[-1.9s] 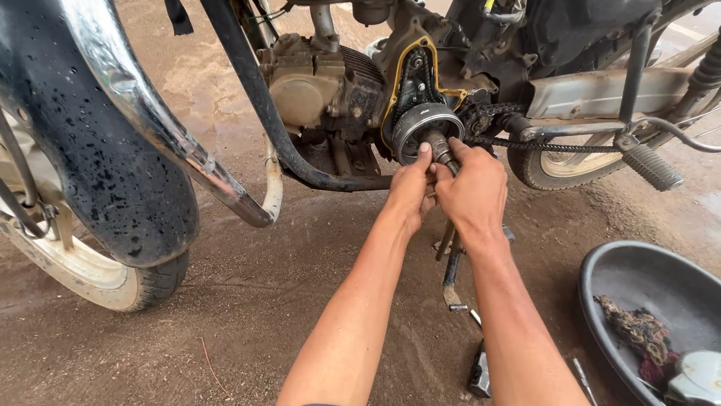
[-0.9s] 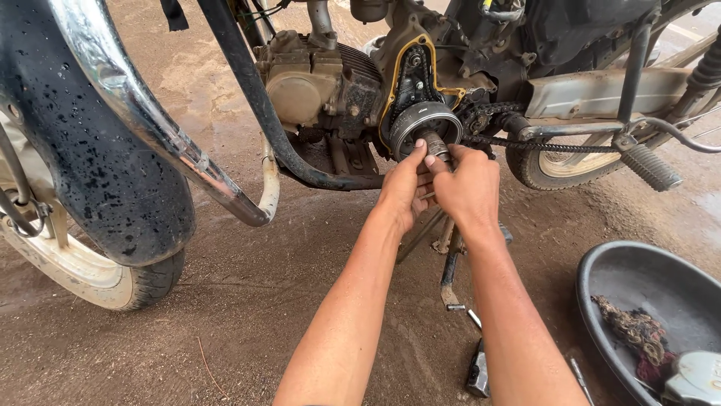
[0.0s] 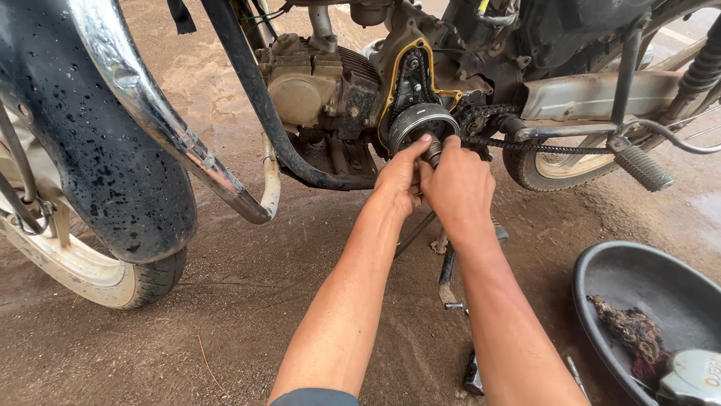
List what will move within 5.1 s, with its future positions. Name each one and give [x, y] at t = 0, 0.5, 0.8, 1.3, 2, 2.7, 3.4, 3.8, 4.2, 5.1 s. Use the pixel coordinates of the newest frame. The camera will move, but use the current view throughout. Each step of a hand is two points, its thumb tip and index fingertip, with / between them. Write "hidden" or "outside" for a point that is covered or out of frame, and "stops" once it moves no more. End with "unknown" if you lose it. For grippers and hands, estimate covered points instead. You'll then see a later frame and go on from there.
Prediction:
cylindrical steel flywheel puller body: [433, 149] [425, 141] [427, 140] [422, 141] hidden hidden hidden hidden [300, 157] [436, 163]
steel T-handle puller bolt: [442, 205] [448, 195] [449, 193] [451, 191] [450, 194] [450, 198] [452, 209] [421, 201] [323, 206] outside
left hand: [427, 137]/[430, 158] [406, 139]/[431, 163] [383, 117]/[419, 159] [410, 113]/[426, 151] [409, 117]/[428, 140] [408, 114]/[429, 154] [412, 112]/[438, 138] [376, 108]/[407, 139] [249, 128]/[299, 163] [419, 150]/[446, 161]
right hand: [421, 169]/[450, 149] [428, 141]/[437, 166] [410, 152]/[445, 157] [412, 136]/[415, 167] [426, 149]/[434, 148] [418, 155]/[431, 158] [434, 149]/[444, 148] [389, 155]/[404, 159] [284, 184]/[294, 201] [690, 288]/[702, 318]

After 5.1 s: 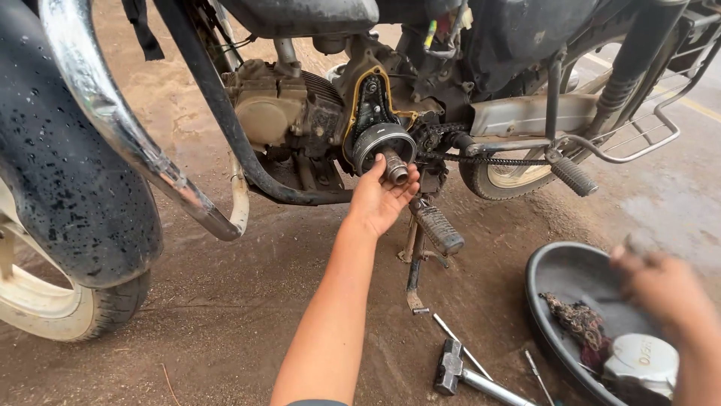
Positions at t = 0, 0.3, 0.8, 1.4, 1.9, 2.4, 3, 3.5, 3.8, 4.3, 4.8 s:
cylindrical steel flywheel puller body: [394, 167] [386, 169] [372, 186] [381, 172] [391, 185] [383, 173] [382, 170] stops
steel T-handle puller bolt: [638, 248] [601, 288] [557, 337] stops
left hand: [379, 156]/[403, 164] [376, 152]/[388, 173] [367, 149]/[365, 176] [377, 136]/[375, 174] stops
right hand: [609, 260]/[622, 284] [557, 312]/[563, 311] [362, 165]/[357, 181] [375, 164]/[385, 167] [381, 190]/[402, 172] [373, 178]/[394, 156] [372, 177]/[391, 154] [373, 177]/[392, 154] [370, 175]/[391, 156] [368, 174]/[389, 163] [382, 153]/[367, 167]

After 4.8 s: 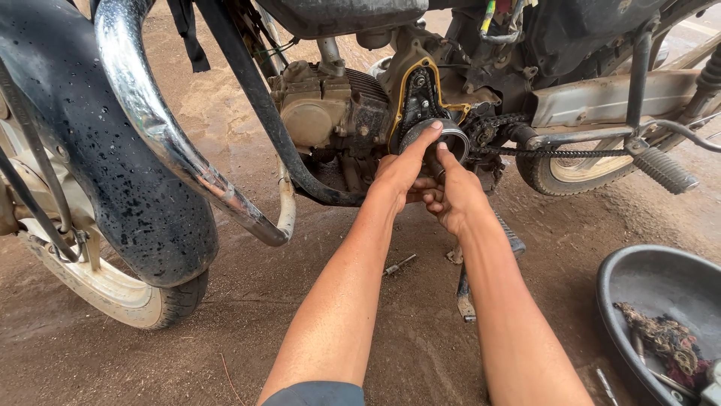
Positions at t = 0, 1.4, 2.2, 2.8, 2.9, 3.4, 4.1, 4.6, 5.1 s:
cylindrical steel flywheel puller body: [436, 164] [437, 163] [448, 170] [456, 170] [445, 164] [451, 170] [442, 168] [448, 163] [449, 159]
right hand: [442, 145]/[424, 161] [452, 146]/[450, 158] [456, 152]/[442, 167] [463, 151]/[435, 179] [459, 152]/[429, 182] [446, 152]/[442, 178] [451, 153]/[435, 171] [441, 148]/[448, 167] [434, 182]/[447, 175]

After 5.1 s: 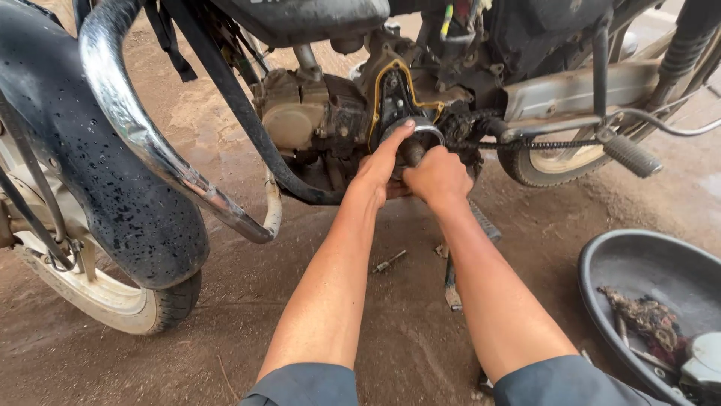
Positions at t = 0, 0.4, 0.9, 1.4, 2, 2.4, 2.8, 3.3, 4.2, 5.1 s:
steel T-handle puller bolt: [625, 336] [625, 336] [625, 336] [625, 336] [620, 334] [637, 301] [659, 258] [447, 187] [438, 184] [439, 178]
left hand: [410, 124]/[403, 154] [405, 120]/[416, 143] [401, 120]/[420, 141] [398, 124]/[410, 140] [377, 123]/[399, 146] [379, 121]/[396, 153] [385, 127]/[390, 158] [405, 175]/[424, 187] [415, 179]/[415, 181] [431, 178]/[428, 178]
right hand: [411, 177]/[424, 170] [413, 158]/[416, 160] [401, 164]/[416, 160] [411, 157]/[417, 158] [613, 295]/[632, 302] [586, 337]/[615, 351] [653, 254]/[637, 268] [449, 197]/[453, 170] [433, 178]/[430, 140] [452, 151]/[441, 161]

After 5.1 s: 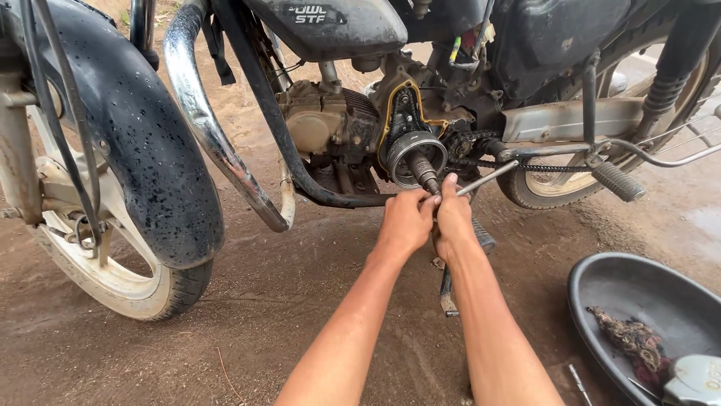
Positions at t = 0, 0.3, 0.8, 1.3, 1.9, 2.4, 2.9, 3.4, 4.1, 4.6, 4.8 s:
left hand: [434, 199]/[431, 199] [430, 203]/[430, 209] [417, 199]/[417, 202] [410, 191]/[411, 205] [409, 183]/[411, 201] [417, 187]/[421, 190] [432, 202]/[425, 211] [417, 192]/[419, 190] [417, 185]/[415, 183] [405, 175]/[409, 172] [413, 182]/[412, 172]
right hand: [454, 176]/[443, 185] [447, 174]/[448, 192] [433, 210]/[438, 187] [449, 192]/[435, 198] [435, 210]/[453, 198] [434, 205]/[446, 201] [447, 191]/[426, 208] [432, 202]/[442, 195] [435, 204]/[450, 198] [429, 203]/[442, 205] [440, 192]/[437, 205]

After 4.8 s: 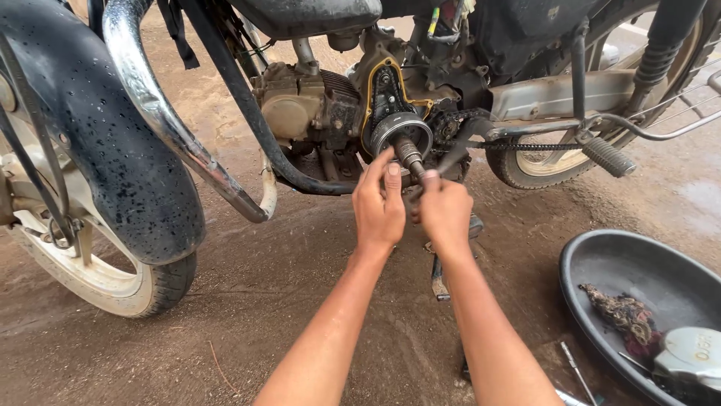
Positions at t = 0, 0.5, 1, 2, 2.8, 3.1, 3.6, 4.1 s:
steel T-handle puller bolt: [427, 180] [423, 183] [419, 181] [417, 176] [412, 174] [426, 182] stops
left hand: [397, 165]/[397, 155] [399, 178]/[399, 181] [402, 146]/[397, 137] [360, 160]/[369, 161] [366, 161]/[373, 179] [405, 176]/[406, 187] [373, 157]/[382, 163] [418, 175]/[410, 188]
right hand: [428, 174]/[425, 188] [429, 172]/[423, 198] [424, 181]/[427, 184] [427, 170]/[428, 182] [412, 176]/[417, 171] [441, 170]/[425, 186] [432, 170]/[421, 189] [431, 176]/[422, 198]

